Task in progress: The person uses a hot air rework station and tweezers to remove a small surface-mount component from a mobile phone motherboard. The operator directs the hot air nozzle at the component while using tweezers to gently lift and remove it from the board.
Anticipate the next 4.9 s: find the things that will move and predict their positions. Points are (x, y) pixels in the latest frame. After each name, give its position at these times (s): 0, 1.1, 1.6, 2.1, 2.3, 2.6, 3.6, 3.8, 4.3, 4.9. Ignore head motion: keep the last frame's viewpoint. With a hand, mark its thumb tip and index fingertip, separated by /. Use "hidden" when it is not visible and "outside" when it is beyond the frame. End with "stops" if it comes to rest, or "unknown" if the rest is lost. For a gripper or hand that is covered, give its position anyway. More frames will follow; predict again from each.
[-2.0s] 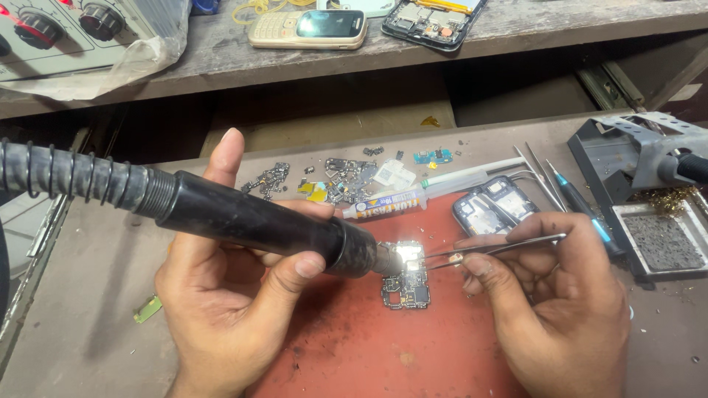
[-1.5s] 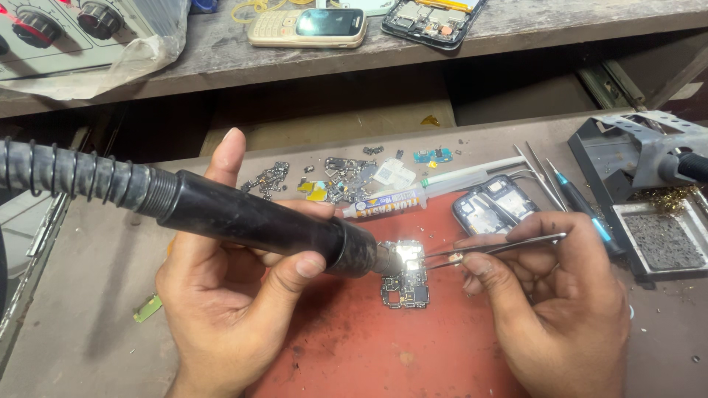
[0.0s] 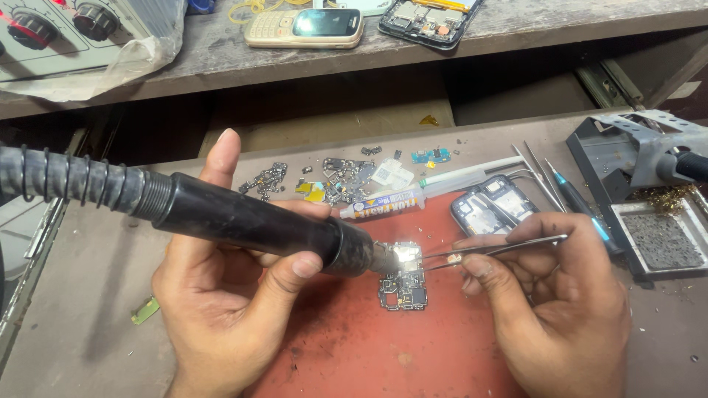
black hot air gun handpiece: (263, 223) (259, 219) (259, 220) (257, 221) (252, 220) stops
metal tweezers: (496, 249) (547, 240) (533, 235) (542, 242) (522, 244) (509, 246) (498, 243) (499, 243) (498, 247) (507, 239)
left hand: (317, 249)/(225, 142) (311, 241)/(220, 145) (312, 245)/(218, 137) (312, 244)/(218, 148) (307, 243)/(212, 146) (305, 245)/(214, 148) (302, 247)/(209, 146) (306, 234)/(213, 139) stops
right hand: (483, 254)/(514, 231) (532, 237)/(573, 224) (519, 233)/(559, 219) (520, 243)/(567, 225) (504, 245)/(550, 226) (491, 248)/(533, 225) (480, 246)/(518, 224) (480, 249)/(519, 224) (478, 252)/(517, 226) (492, 246)/(530, 219)

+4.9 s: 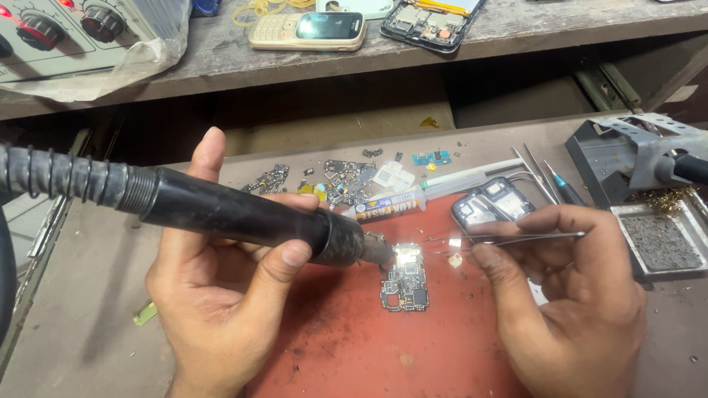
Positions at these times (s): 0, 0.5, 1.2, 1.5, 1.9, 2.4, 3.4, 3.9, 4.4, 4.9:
metal tweezers: (507, 239) (494, 222) (493, 221) (492, 222) (490, 223) (488, 222) (497, 224) (489, 238) (485, 241) (486, 270)
right hand: (491, 246)/(529, 219) (486, 234)/(511, 202) (487, 230)/(511, 204) (487, 229)/(511, 206) (482, 234)/(507, 206) (479, 232)/(505, 205) (482, 238)/(514, 207) (469, 249)/(497, 221) (466, 250)/(489, 221) (485, 276)/(492, 261)

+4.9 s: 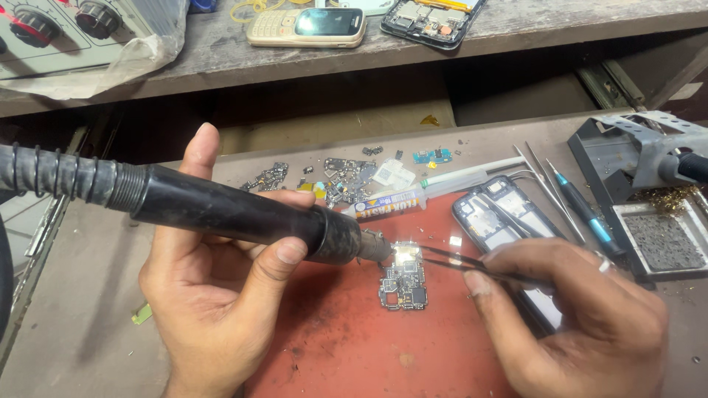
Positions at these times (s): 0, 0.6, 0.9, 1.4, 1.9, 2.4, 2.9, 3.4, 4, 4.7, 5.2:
metal tweezers: (487, 270) (488, 290) stops
left hand: (299, 234)/(207, 134) (300, 235)/(210, 138) (300, 245)/(206, 147) (302, 237)/(214, 143) (307, 238)/(217, 140) (303, 238)/(213, 144) (305, 235)/(217, 137) (305, 237)/(217, 140) (309, 236)/(221, 133) (305, 239)/(219, 144) (306, 238)/(220, 139)
right hand: (486, 276)/(493, 261) (477, 296)/(489, 279) (475, 298)/(491, 281) stops

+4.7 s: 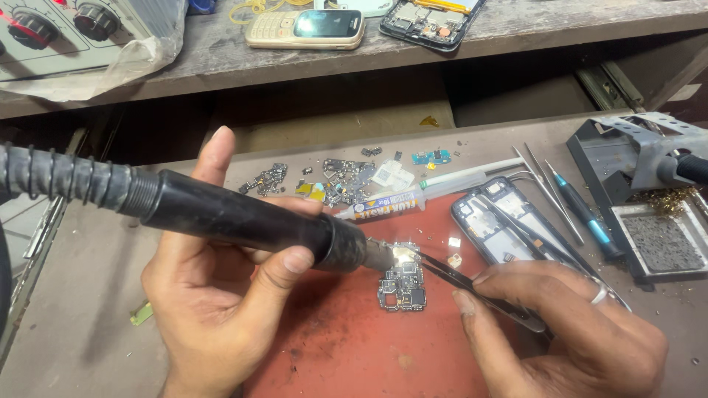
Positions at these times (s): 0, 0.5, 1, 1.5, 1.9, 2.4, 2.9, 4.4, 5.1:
black hot air gun handpiece: (254, 220) (253, 219) (252, 221) (260, 226) (279, 234) (267, 232) (264, 232) (269, 226) (285, 224)
left hand: (304, 240)/(218, 145) (305, 238)/(219, 140) (303, 244)/(216, 143) (313, 250)/(227, 145) (334, 262)/(247, 151) (324, 255)/(230, 144) (323, 257)/(229, 148) (318, 253)/(237, 151) (330, 250)/(253, 152)

